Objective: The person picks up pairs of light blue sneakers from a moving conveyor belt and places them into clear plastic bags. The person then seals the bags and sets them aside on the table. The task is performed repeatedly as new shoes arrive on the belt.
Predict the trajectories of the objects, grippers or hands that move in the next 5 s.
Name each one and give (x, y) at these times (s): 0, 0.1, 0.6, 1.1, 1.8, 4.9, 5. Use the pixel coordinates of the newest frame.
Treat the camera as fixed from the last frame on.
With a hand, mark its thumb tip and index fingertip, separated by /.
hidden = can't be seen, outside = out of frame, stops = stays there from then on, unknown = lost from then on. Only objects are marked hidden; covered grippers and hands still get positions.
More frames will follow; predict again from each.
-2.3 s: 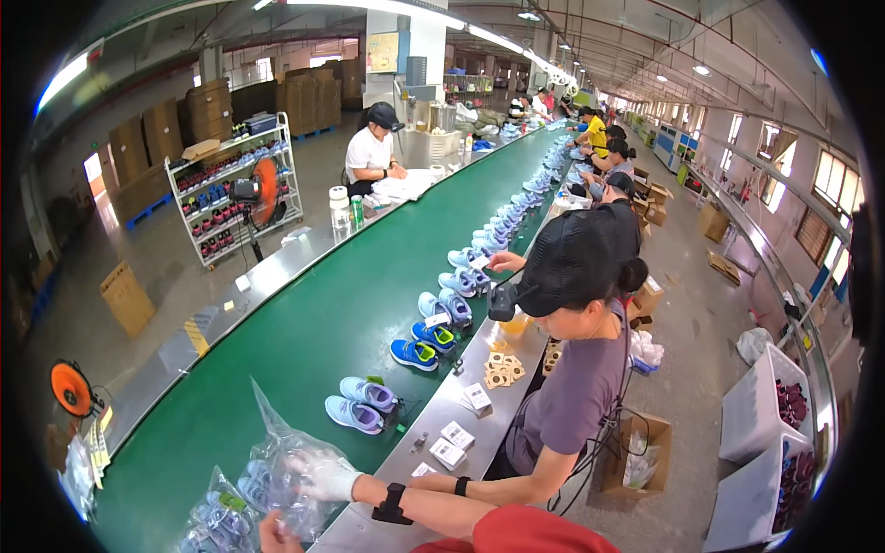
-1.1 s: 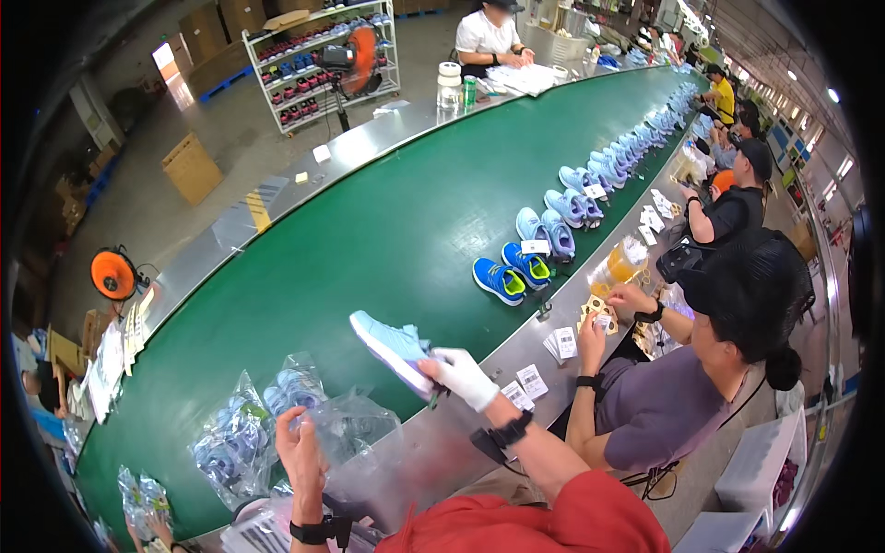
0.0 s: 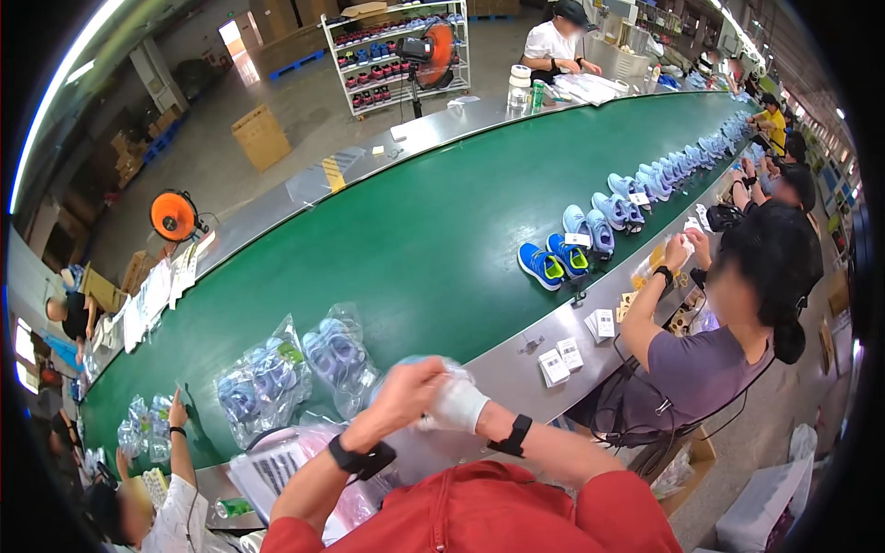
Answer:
pair of light blue sneakers: (431, 379) (428, 360) (417, 340) (373, 296) stops
clear plastic bag: (429, 384) (431, 373) (421, 348) (336, 315) stops
left hand: (439, 378)/(441, 373) (421, 390)/(424, 383) (430, 371)/(432, 368) (425, 403)/(417, 380) (466, 511)/(462, 509) outside outside
right hand: (418, 418)/(422, 403) (417, 405)/(426, 389) (414, 367)/(422, 353) (399, 390)/(400, 382) (470, 414)/(453, 396) unknown

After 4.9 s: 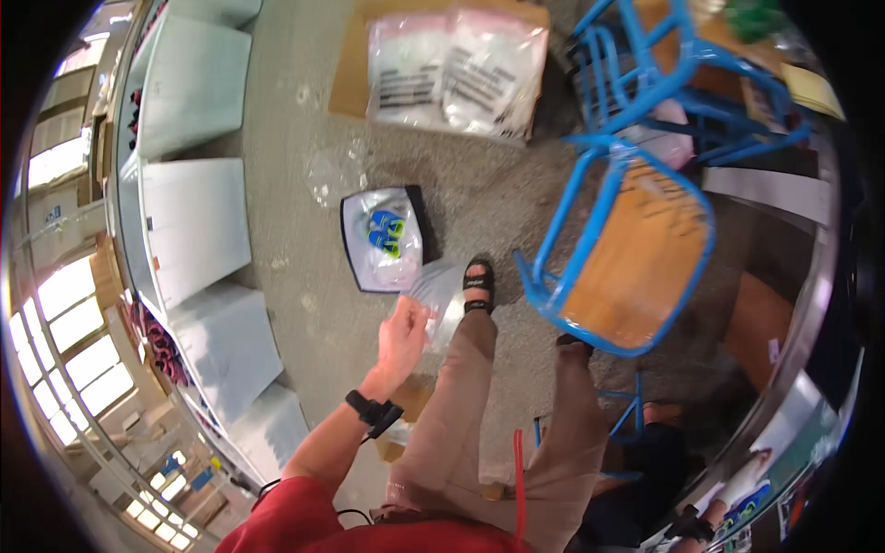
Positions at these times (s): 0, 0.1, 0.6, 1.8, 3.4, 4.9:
pair of royal blue and lime sneakers: (744, 509) (744, 509) (744, 509) (744, 509) (744, 509) (766, 514)
clear plastic bag: (437, 300) (431, 323) (775, 477) (751, 524) (804, 465) hidden
left hand: (425, 309)/(423, 313) (444, 324)/(436, 329) (752, 516)/(753, 495) unknown

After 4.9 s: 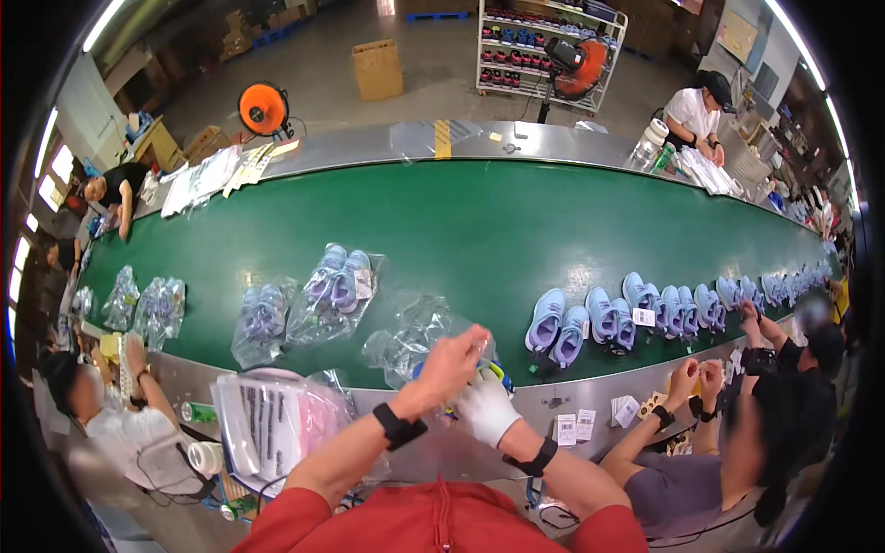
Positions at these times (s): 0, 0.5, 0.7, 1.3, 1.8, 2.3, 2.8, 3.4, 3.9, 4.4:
pair of royal blue and lime sneakers: (477, 376) (447, 402) (434, 414) (465, 379) (438, 384) (419, 294) (380, 284) stops
clear plastic bag: (419, 343) (453, 377) (446, 388) (470, 370) (453, 385) (428, 320) (376, 311) stops
left hand: (488, 348)/(487, 345) (467, 346)/(462, 346) (469, 358)/(462, 357) (488, 414)/(493, 405) (539, 413)/(534, 407) (461, 398)/(461, 370) (355, 465)/(331, 442) (353, 463)/(329, 455) (349, 467)/(350, 463) (336, 469)/(338, 465)
right hand: (451, 414)/(461, 402) (431, 439)/(438, 427) (424, 456)/(431, 444) (438, 372)/(441, 373) (436, 407)/(435, 396) (411, 322)/(425, 311) (460, 422)/(462, 420) (482, 446)/(482, 445) (491, 443)/(490, 443) (487, 438)/(486, 437)

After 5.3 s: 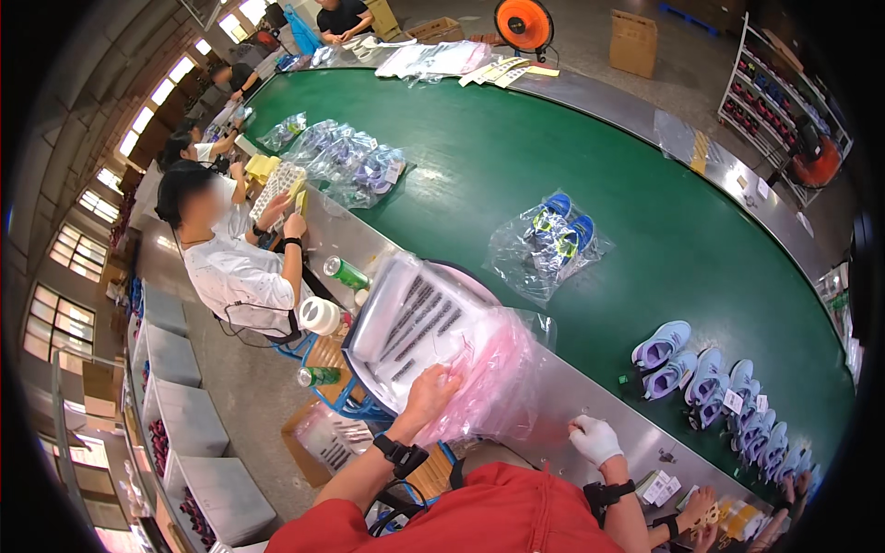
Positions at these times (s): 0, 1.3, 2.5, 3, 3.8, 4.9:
clear plastic bag with pink strip: (473, 366) (482, 368) (507, 325) (686, 384) (634, 336) (683, 330)
pair of light blue sneakers: (665, 359) (665, 359) (665, 359) (665, 359) (665, 359) (724, 386)
left hand: (458, 380)/(449, 372) (430, 359)/(443, 370) (511, 291)/(528, 299) (670, 340)/(673, 340) (641, 345)/(629, 354) (680, 317)/(676, 323)
right hand: (575, 428)/(573, 426) (589, 447)/(587, 445) (629, 418)/(622, 413) (695, 426)/(700, 427) (605, 393)/(603, 380) (768, 426)/(741, 394)

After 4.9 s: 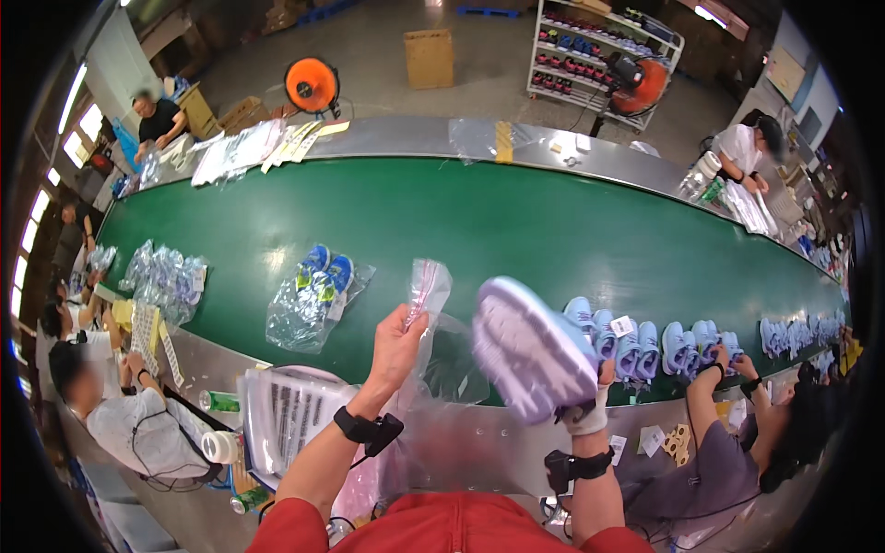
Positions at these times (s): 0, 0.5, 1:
clear plastic bag with pink strip: (436, 325) (494, 300) (498, 368)
pair of light blue sneakers: (532, 348) (520, 373) (477, 350)
left hand: (425, 315)/(426, 322) (520, 328)/(518, 330) (515, 416)/(518, 407)
right hand: (604, 362)/(558, 346) (486, 436)/(494, 424) (477, 414)/(473, 398)

